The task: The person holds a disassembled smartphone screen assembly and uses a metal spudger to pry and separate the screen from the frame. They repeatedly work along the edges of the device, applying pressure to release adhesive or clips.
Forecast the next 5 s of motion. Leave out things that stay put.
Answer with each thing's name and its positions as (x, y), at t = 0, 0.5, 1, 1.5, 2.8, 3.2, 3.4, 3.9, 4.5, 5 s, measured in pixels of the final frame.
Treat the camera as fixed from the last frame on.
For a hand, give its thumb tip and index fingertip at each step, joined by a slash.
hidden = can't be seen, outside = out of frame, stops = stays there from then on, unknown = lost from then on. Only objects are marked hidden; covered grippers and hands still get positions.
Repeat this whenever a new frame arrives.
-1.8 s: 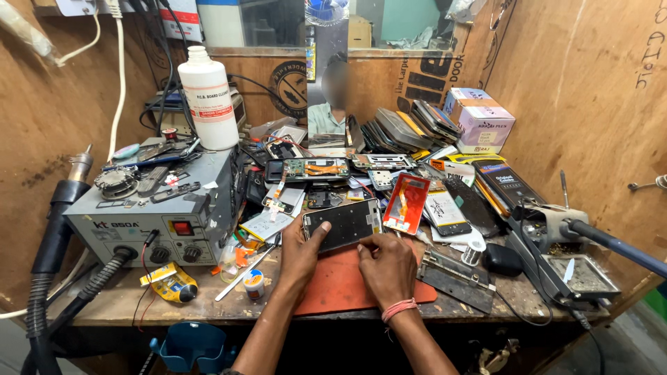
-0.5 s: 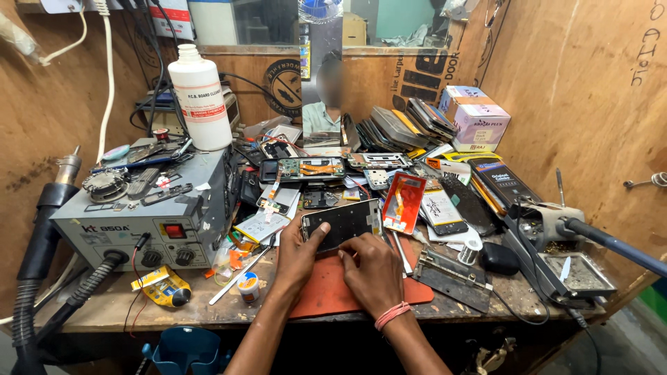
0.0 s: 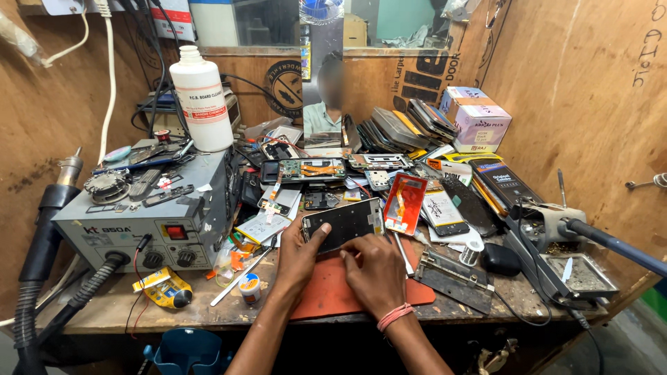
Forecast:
small thin metal spudger: (340, 250) (353, 245) (345, 248) (362, 243) (350, 245) hidden hidden hidden hidden hidden
right hand: (345, 252)/(346, 250) (358, 248)/(359, 249) (351, 250)/(351, 248) (366, 245)/(366, 242) (355, 249)/(354, 245) (352, 249)/(351, 244) (355, 248)/(354, 246) (348, 252)/(346, 246) (360, 249)/(358, 247) (350, 251)/(351, 247)

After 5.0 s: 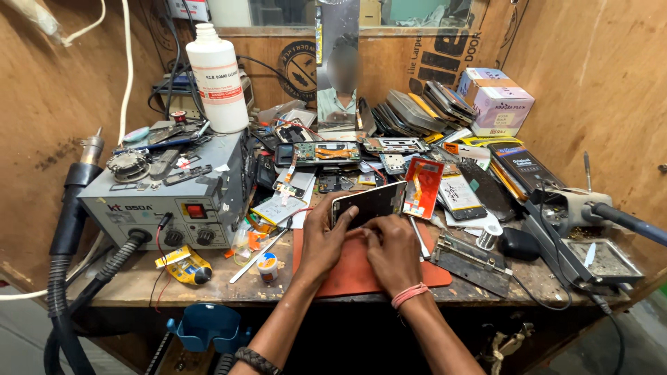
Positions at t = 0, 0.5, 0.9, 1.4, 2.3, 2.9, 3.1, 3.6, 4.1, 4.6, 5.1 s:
smartphone screen assembly: (368, 206) (356, 211) (347, 211) (356, 214) (351, 222) (354, 215) (351, 214) (352, 214) (351, 213) (349, 208) (345, 204)
small thin metal spudger: hidden (372, 220) (370, 216) (361, 218) (388, 213) (380, 217) (379, 217) (373, 224) (371, 223) (363, 228) (350, 240)
left hand: (355, 209)/(356, 195) (343, 212)/(341, 203) (337, 213)/(323, 199) (357, 219)/(355, 213) (353, 221)/(341, 195) (353, 214)/(350, 200) (349, 215)/(345, 202) (350, 216)/(345, 202) (349, 214)/(344, 200) (345, 211)/(340, 203) (342, 209)/(335, 202)
right hand: (367, 231)/(367, 227) (375, 223)/(377, 218) (373, 220)/(374, 214) (366, 223)/(366, 217) (393, 219)/(388, 213) (382, 222)/(383, 215) (382, 222)/(383, 218) (377, 226)/(378, 222) (376, 226)/(375, 221) (367, 232)/(366, 227) (357, 241)/(353, 236)

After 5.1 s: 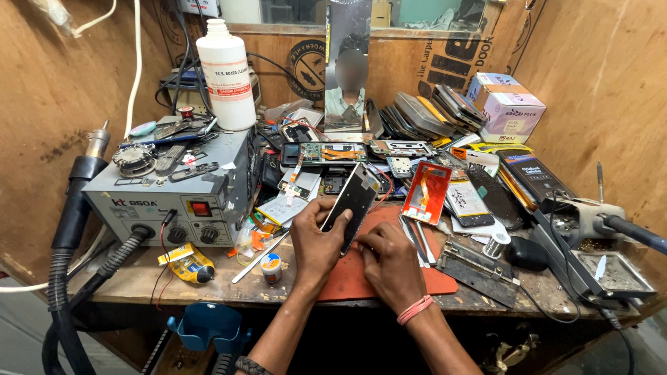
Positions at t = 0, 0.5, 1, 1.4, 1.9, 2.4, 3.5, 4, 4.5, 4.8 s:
smartphone screen assembly: (351, 207) (351, 206) (354, 207) (353, 208) (350, 207) (348, 207) (339, 212) (344, 217) (336, 208) (339, 210)
small thin metal spudger: (355, 244) (368, 231) hidden hidden hidden hidden (353, 251) (362, 238) (348, 254) (359, 234)
left hand: (348, 211)/(341, 204) (349, 211)/(341, 207) (352, 213)/(344, 209) (350, 213)/(343, 210) (350, 212)/(344, 211) (348, 211)/(341, 210) (339, 209)/(330, 208) (343, 216)/(333, 212) (334, 208)/(324, 204) (340, 210)/(328, 205)
right hand: (362, 245)/(358, 239) (373, 233)/(371, 226) (370, 240)/(364, 232) (372, 235)/(368, 230) (364, 247)/(359, 242) (365, 243)/(361, 237) (358, 253)/(355, 247) (366, 242)/(362, 234) (354, 255)/(350, 250) (363, 236)/(361, 227)

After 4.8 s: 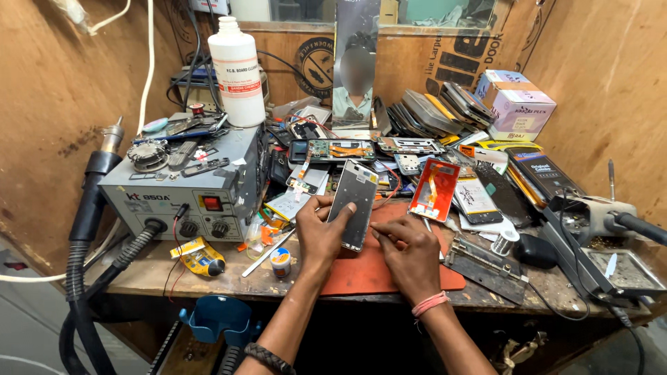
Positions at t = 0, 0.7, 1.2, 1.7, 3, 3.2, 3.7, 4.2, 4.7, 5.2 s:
smartphone screen assembly: (352, 205) (347, 201) (350, 200) (354, 198) (354, 197) (356, 197) (356, 199) (354, 199) (356, 204) (375, 212)
small thin metal spudger: (372, 229) (364, 243) (363, 245) (366, 244) (360, 246) (360, 245) (360, 247) (361, 247) hidden hidden
left hand: (352, 205)/(341, 201) (346, 201)/(335, 198) (350, 202)/(337, 198) (353, 201)/(340, 193) (351, 200)/(341, 192) (353, 201)/(342, 193) (353, 201)/(344, 192) (351, 199)/(342, 193) (351, 209)/(329, 183) (380, 223)/(377, 219)
right hand: (376, 231)/(374, 223) (369, 247)/(367, 240) (370, 249)/(370, 242) (374, 248)/(373, 242) (368, 249)/(368, 246) (367, 250)/(367, 246) (367, 253)/(370, 249) (367, 254)/(366, 250) (381, 234)/(381, 228) (387, 229)/(384, 223)

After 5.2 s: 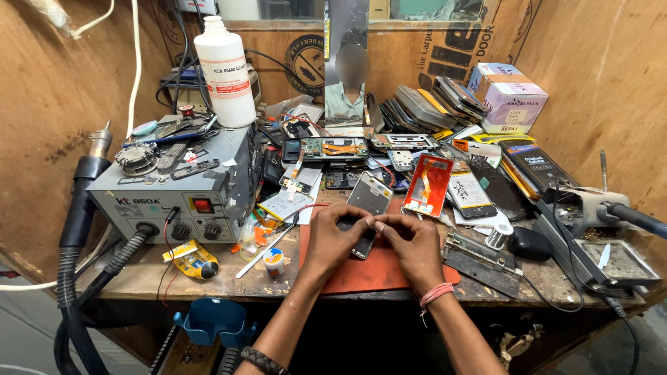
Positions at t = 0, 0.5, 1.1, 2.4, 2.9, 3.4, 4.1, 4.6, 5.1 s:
smartphone screen assembly: (365, 210) (363, 208) (352, 199) (350, 202) (347, 204) (347, 206) (348, 203) (345, 199) (357, 214)
small thin metal spudger: hidden hidden hidden (369, 224) (362, 235) (360, 237) (352, 249) (357, 244) (375, 219)
left hand: (370, 221)/(367, 217) (347, 196)/(345, 201) (349, 204)/(339, 184) (348, 208)/(342, 182) (346, 206)/(339, 182) (346, 209)/(340, 188) (347, 207)/(340, 184) (344, 204)/(335, 181) (364, 217)/(363, 210)
right hand: (378, 227)/(375, 220) (383, 222)/(381, 218) (388, 220)/(388, 213) (376, 229)/(375, 218) (368, 238)/(368, 229) (368, 240)/(367, 230) (359, 251)/(360, 243) (364, 246)/(366, 238) (383, 226)/(378, 216)

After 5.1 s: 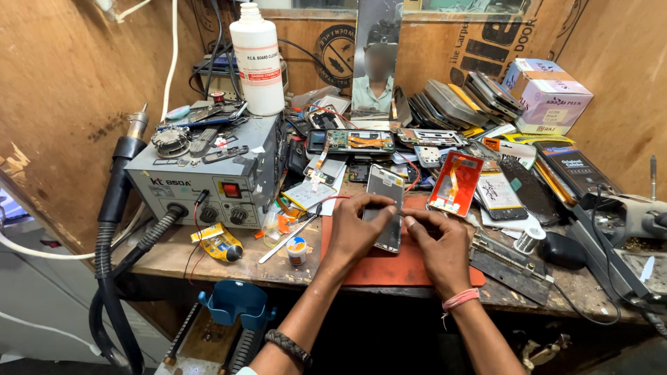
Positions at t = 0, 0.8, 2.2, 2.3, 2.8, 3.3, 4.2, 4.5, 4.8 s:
smartphone screen assembly: (382, 207) (398, 209) (379, 198) (374, 195) stops
left hand: (389, 210)/(389, 203) (354, 187)/(364, 190) (391, 219)/(389, 212) (389, 213)/(390, 208) (385, 209)/(383, 205) (389, 211)/(386, 203) (392, 214)/(388, 206) (390, 211)/(383, 201) (391, 213)/(384, 202)
right hand: (408, 221)/(404, 211) (412, 215)/(409, 210) (414, 219)/(414, 212) (413, 221)/(412, 215) (411, 223)/(411, 219) stops

